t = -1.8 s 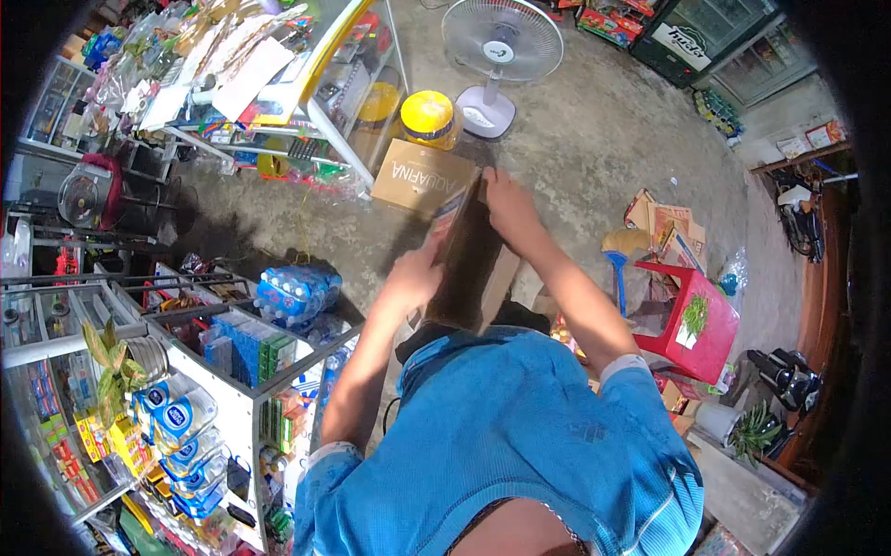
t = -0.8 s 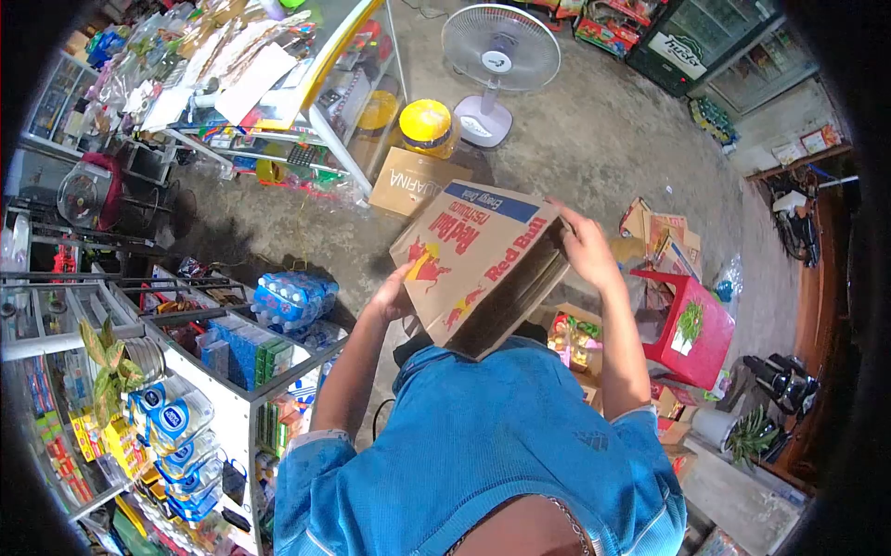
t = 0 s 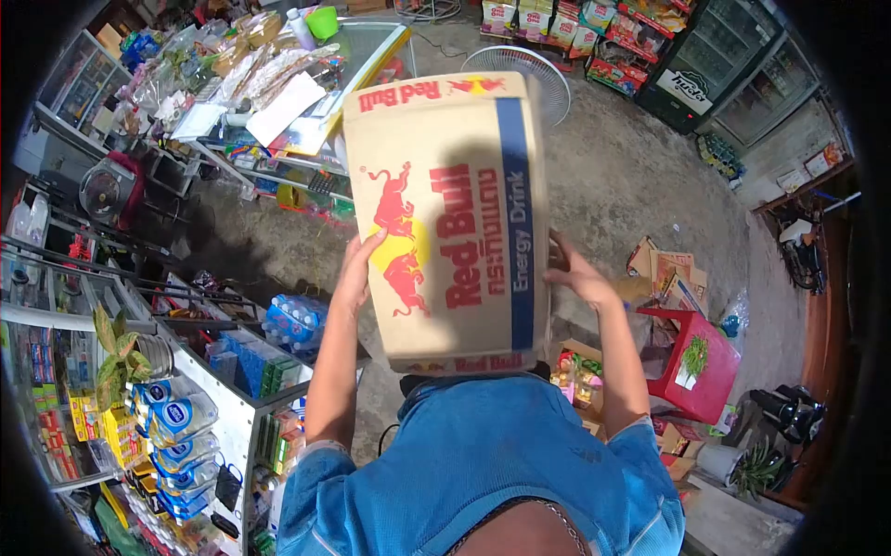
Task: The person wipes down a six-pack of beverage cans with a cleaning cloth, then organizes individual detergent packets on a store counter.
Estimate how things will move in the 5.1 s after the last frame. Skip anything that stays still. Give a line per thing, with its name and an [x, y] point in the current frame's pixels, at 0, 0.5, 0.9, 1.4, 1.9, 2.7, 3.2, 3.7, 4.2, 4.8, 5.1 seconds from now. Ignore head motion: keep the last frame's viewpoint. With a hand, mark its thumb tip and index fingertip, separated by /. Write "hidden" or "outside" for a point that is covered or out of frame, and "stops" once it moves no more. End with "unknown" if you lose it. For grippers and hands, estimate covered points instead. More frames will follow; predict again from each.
Red Bull cardboard box: [445, 225] [462, 230] [477, 267] [500, 268] [508, 218] [523, 167] [526, 162] [573, 194] [693, 229] stops
left hand: [379, 231]/[389, 224] [384, 230]/[411, 220] [414, 206]/[447, 210] [487, 201]/[504, 215] [490, 123]/[509, 140] [500, 65]/[525, 79] [522, 63]/[545, 77] [596, 98]/[601, 118] [664, 139]/[658, 151] [636, 84]/[635, 96] [616, 67]/[616, 78]
right hand: [545, 278]/[550, 229] [511, 275]/[544, 255] [549, 256]/[545, 256] [593, 234]/[571, 241] [607, 160]/[591, 164] [611, 101]/[593, 108] [616, 102]/[594, 109] [668, 155]/[653, 152] [691, 279]/[687, 285] [663, 115]/[662, 120] [647, 100]/[645, 103]

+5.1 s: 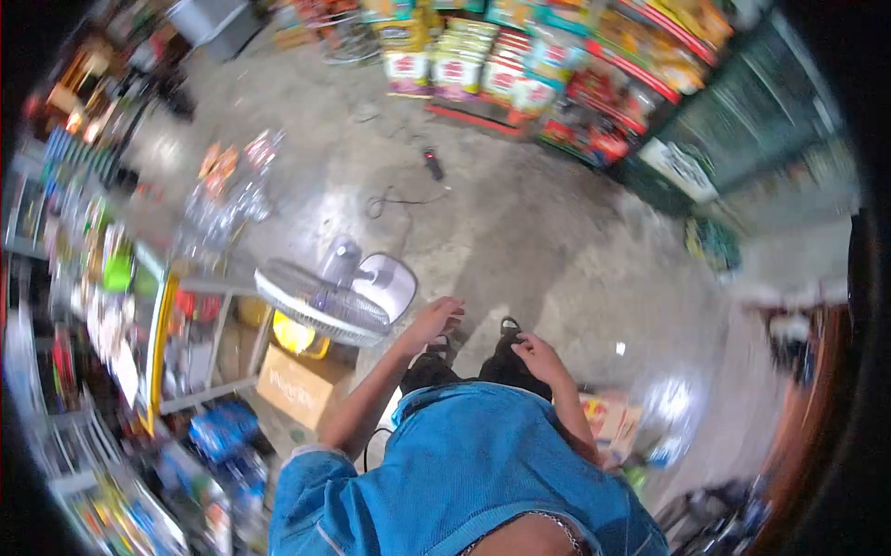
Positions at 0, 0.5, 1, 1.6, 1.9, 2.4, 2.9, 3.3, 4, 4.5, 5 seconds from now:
light green cloth: hidden hidden hidden hidden hidden [249, 540] [249, 540] [249, 540] [249, 540] [248, 542] outside
dark multicolored checkered cloth: hidden hidden hidden hidden hidden hidden hidden hidden [250, 553] [251, 552] outside
left hand: [455, 300]/[463, 303] [462, 379]/[462, 375] [451, 451]/[457, 444] outside outside outside outside outside outside outside outside
right hand: [514, 345]/[519, 335] [538, 294]/[532, 292] [460, 391]/[451, 382] [406, 520]/[400, 505] [372, 528]/[369, 514] [281, 541]/[280, 531] outside outside [263, 551]/[260, 546] [258, 549]/[253, 546] outside

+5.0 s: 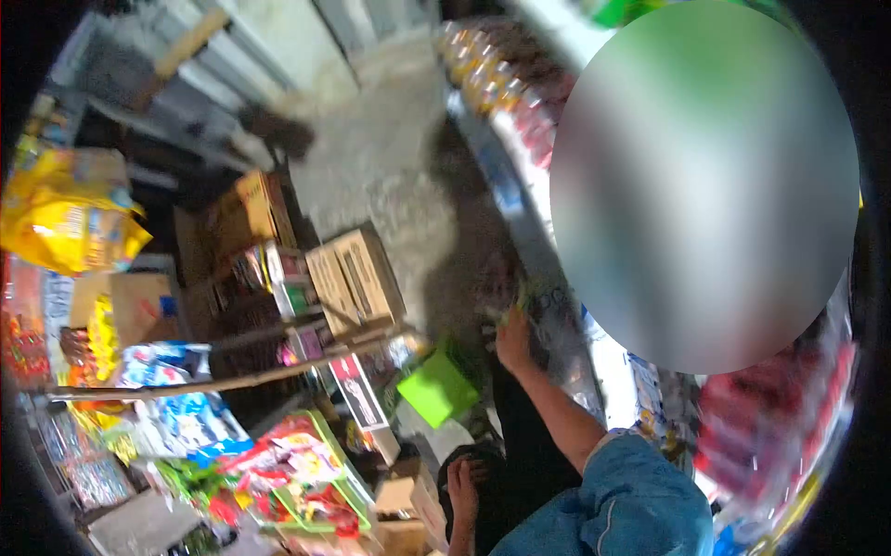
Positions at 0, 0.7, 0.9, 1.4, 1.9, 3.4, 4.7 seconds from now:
light green cloth: [526, 303] outside outside outside outside outside hidden
dark multicolored checkered cloth: [497, 282] outside outside outside outside outside hidden
left hand: [464, 460]/[469, 454] [509, 553]/[518, 534] outside outside outside outside unknown
right hand: [497, 325]/[511, 303] outside outside outside unknown

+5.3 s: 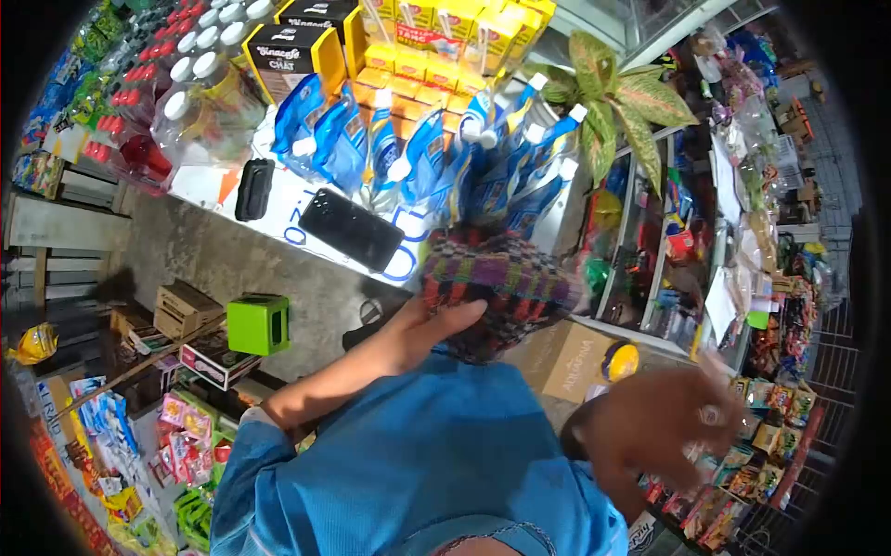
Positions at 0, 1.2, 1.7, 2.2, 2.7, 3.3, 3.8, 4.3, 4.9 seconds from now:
dark multicolored checkered cloth: [498, 289] [566, 237] [568, 217] [571, 231] [579, 197] [584, 214] [585, 197] [537, 284] [493, 271]
blue Dutch Lady spouted pouch: [537, 202] [548, 213] [541, 205] [542, 216] [536, 212] [541, 217] [562, 243] [526, 291] [513, 292]
left hand: [481, 306]/[496, 274] [556, 272]/[527, 203] [546, 241]/[541, 201] [558, 251]/[556, 210] [554, 251]/[551, 208] [561, 256]/[558, 210] [574, 290]/[598, 248] [506, 338]/[528, 323] [476, 353]/[491, 340]
right hand: [615, 493]/[668, 482] [568, 248]/[585, 215] [538, 262]/[547, 223] [542, 260]/[545, 229] [553, 254]/[556, 224] [551, 251]/[558, 215] [598, 251]/[596, 226] [557, 319]/[559, 300] [511, 302]/[505, 290]

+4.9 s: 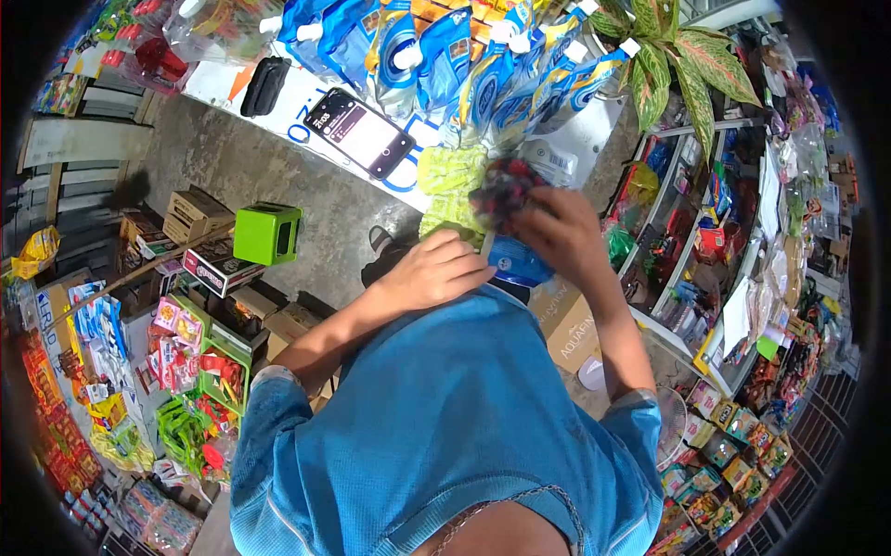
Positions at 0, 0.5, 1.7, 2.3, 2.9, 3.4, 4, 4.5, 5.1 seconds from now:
dark multicolored checkered cloth: [507, 192] [503, 177] [500, 180] [651, 208] [655, 182] [652, 193] [668, 222] [540, 277] [531, 235]
blue Dutch Lady spouted pouch: [526, 222] [507, 228] [517, 218] [602, 131] [582, 147] stops
blue Dutch Lady spouted pouch: [533, 95] [533, 95] [533, 95] [533, 95] [533, 95] [523, 102] [434, 167] [477, 203] [471, 216]
left hand: [471, 283]/[490, 271] [451, 256]/[463, 244] [467, 247]/[475, 238] [606, 174]/[608, 161] [565, 158]/[564, 143] [559, 101]/[534, 104] [458, 181]/[426, 120] [446, 212]/[462, 213] [434, 252]/[453, 243]
right hand: [521, 232]/[516, 215] [520, 205]/[514, 192] [529, 225]/[520, 211] [668, 194]/[672, 178] [661, 172]/[663, 159] [663, 191]/[667, 177] [683, 234]/[690, 222] [558, 275]/[582, 252] [541, 247]/[561, 229]

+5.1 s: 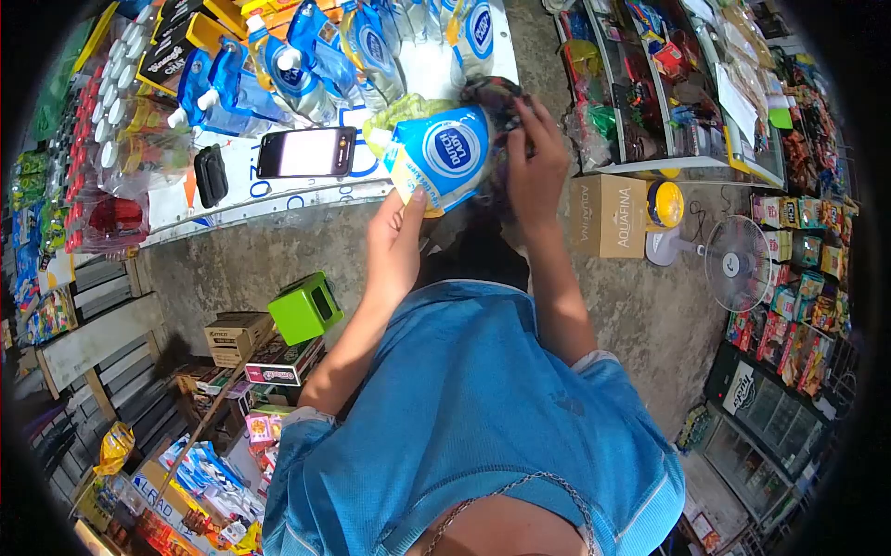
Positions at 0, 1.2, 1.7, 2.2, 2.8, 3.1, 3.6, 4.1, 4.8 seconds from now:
light green cloth: [397, 118] [397, 118] [387, 128] [362, 138] [355, 151] [384, 139] [379, 142] [351, 156] [299, 176]
dark multicolored checkered cloth: [494, 125] [497, 120] [498, 100] [519, 73] [506, 105] [513, 106] [507, 108] [499, 108] [507, 99]
blue Dutch Lady spouted pouch: [443, 156] [444, 155] [463, 151] [520, 132] [503, 159] [510, 149] [505, 150] stops
left hand: [420, 191]/[434, 176] [418, 186]/[423, 175] [400, 179]/[417, 158] [297, 152]/[284, 148] [283, 155]/[281, 159] [332, 145]/[300, 141] [352, 159]/[328, 158] [333, 143]/[257, 189] [290, 149]/[253, 172]
right hand: [511, 129]/[514, 102] [515, 136]/[504, 118] [508, 159]/[488, 121] [531, 128]/[524, 97] [534, 157]/[513, 128] [534, 155]/[518, 124] [531, 160]/[513, 128] [529, 155]/[512, 130] [546, 141]/[520, 115]

